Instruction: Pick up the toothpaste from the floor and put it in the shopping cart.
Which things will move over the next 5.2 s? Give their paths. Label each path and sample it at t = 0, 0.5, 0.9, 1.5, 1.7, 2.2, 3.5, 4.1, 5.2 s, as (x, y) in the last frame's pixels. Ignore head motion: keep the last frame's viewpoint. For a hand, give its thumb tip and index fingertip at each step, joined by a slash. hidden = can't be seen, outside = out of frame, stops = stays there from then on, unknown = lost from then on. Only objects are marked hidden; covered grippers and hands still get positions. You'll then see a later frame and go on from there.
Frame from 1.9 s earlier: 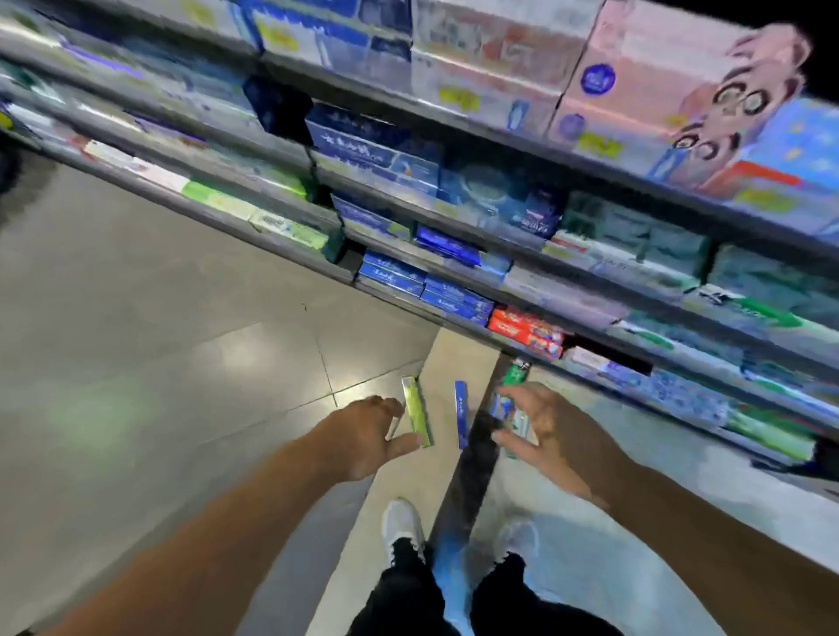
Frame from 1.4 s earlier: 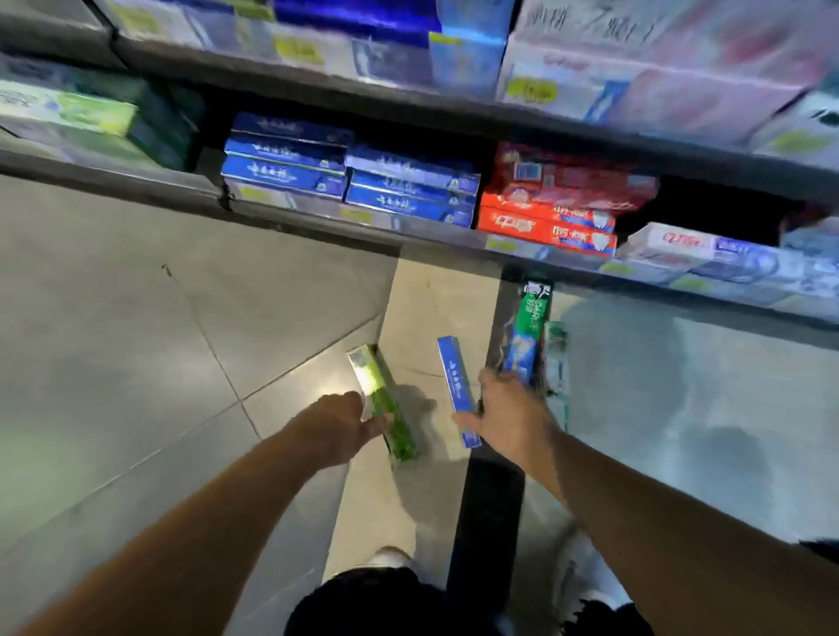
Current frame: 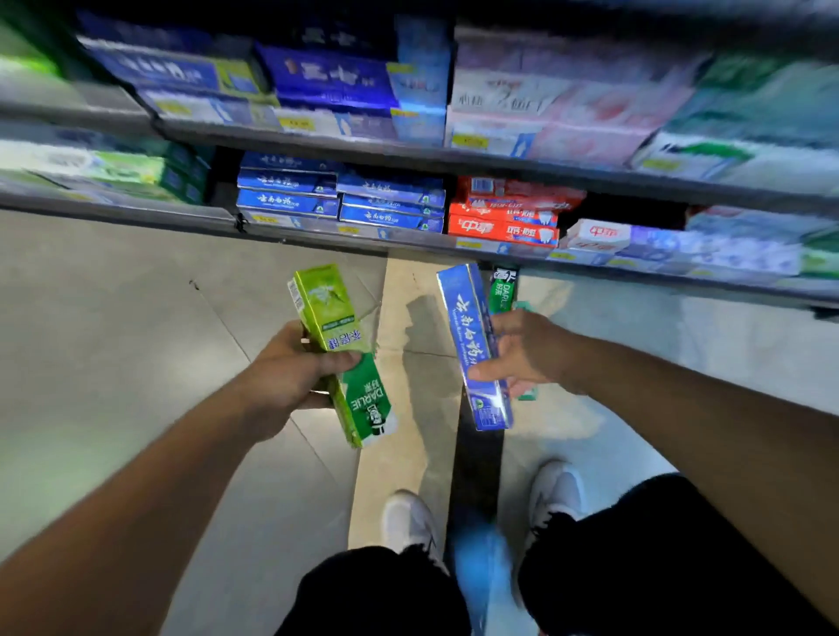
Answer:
blue toothpaste box: (475, 346) hidden hidden hidden hidden hidden hidden hidden outside

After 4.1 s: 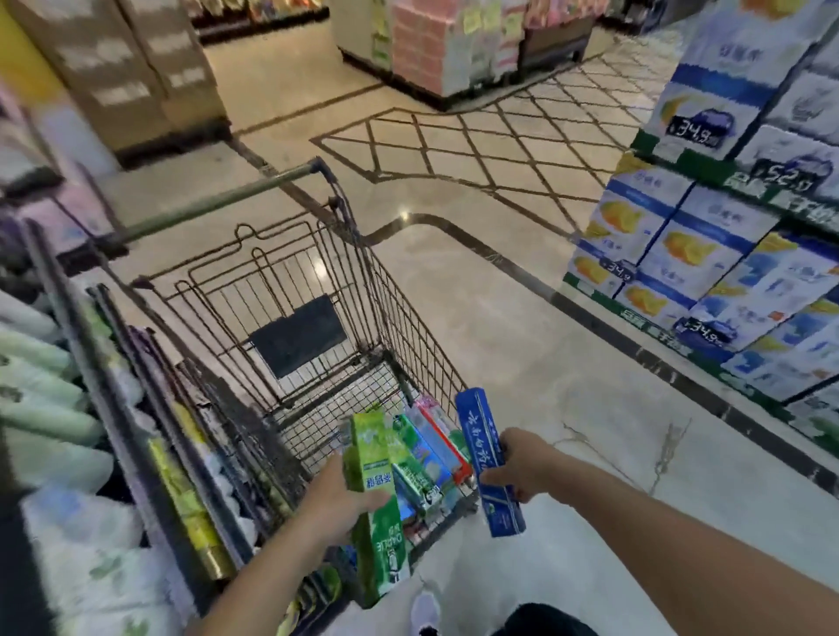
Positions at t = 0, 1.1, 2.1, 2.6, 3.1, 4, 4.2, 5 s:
lime green Darlie toothpaste box: (378, 504) (383, 468) (397, 472) hidden hidden hidden hidden hidden
blue toothpaste box: (489, 462) (419, 449) (438, 456) hidden hidden hidden hidden hidden
left hand: (389, 493)/(368, 467) (393, 458)/(352, 467) (344, 519)/(326, 549) outside unknown
right hand: (482, 477)/(493, 460) (433, 442)/(443, 438) (388, 453)/(384, 424) outside unknown

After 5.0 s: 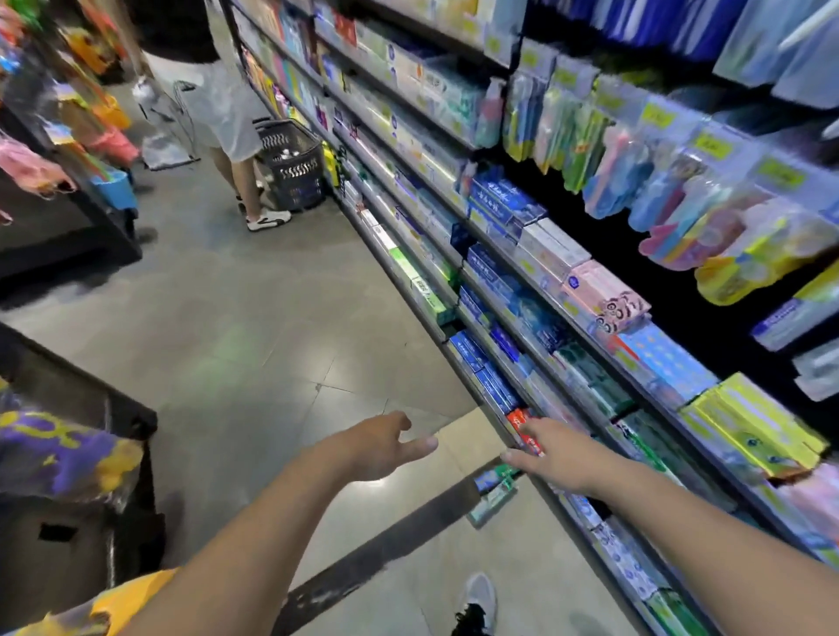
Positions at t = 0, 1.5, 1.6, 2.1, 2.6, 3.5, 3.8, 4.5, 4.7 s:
green and blue Darlie toothpaste box: (493, 477) (493, 477) (493, 477) (493, 477) (498, 476) (480, 407) (525, 375) outside outside
white and teal toothpaste box with red logo: (492, 502) (492, 502) (492, 502) (495, 508) (511, 532) (527, 481) (578, 467) outside outside
left hand: (438, 437)/(409, 424) (483, 456)/(475, 446) (482, 454)/(475, 444) (484, 457)/(480, 450) (502, 491)/(499, 468) (486, 413)/(488, 400) (526, 383)/(531, 369) outside outside
right hand: (494, 454)/(519, 438) (490, 491)/(502, 507) (486, 488)/(499, 506) (485, 502)/(495, 511) (500, 527)/(505, 531) (517, 469)/(523, 478) (563, 455)/(572, 456) outside unknown

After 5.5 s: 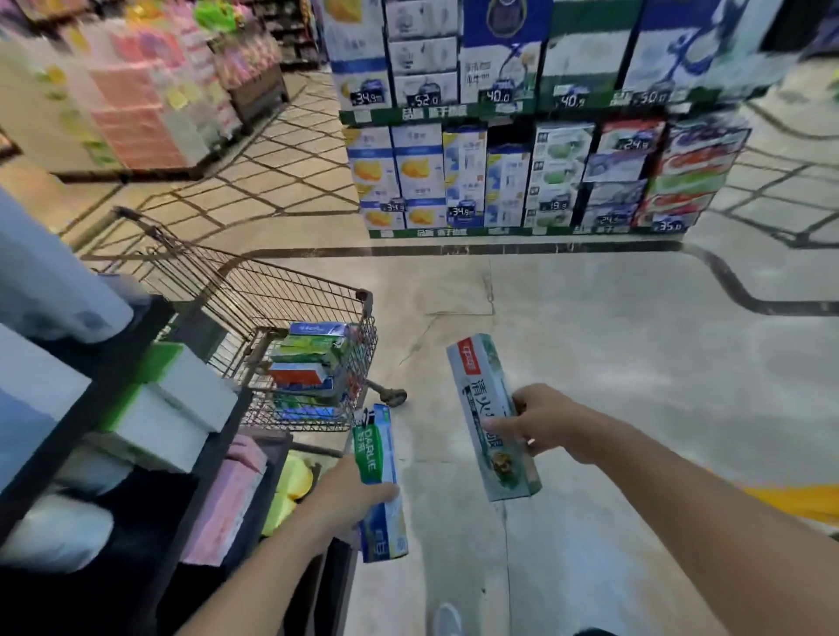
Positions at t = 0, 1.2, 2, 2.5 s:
green and blue Darlie toothpaste box: (379, 484) (304, 318) (292, 338) (285, 324)
white and teal toothpaste box with red logo: (493, 417) (355, 263) (302, 324) (304, 322)
left hand: (395, 489)/(378, 471) (319, 316)/(297, 336) (302, 336)/(284, 366) (294, 322)/(267, 349)
right hand: (478, 424)/(489, 424) (349, 271)/(357, 267) (309, 327)/(309, 321) (317, 305)/(314, 303)

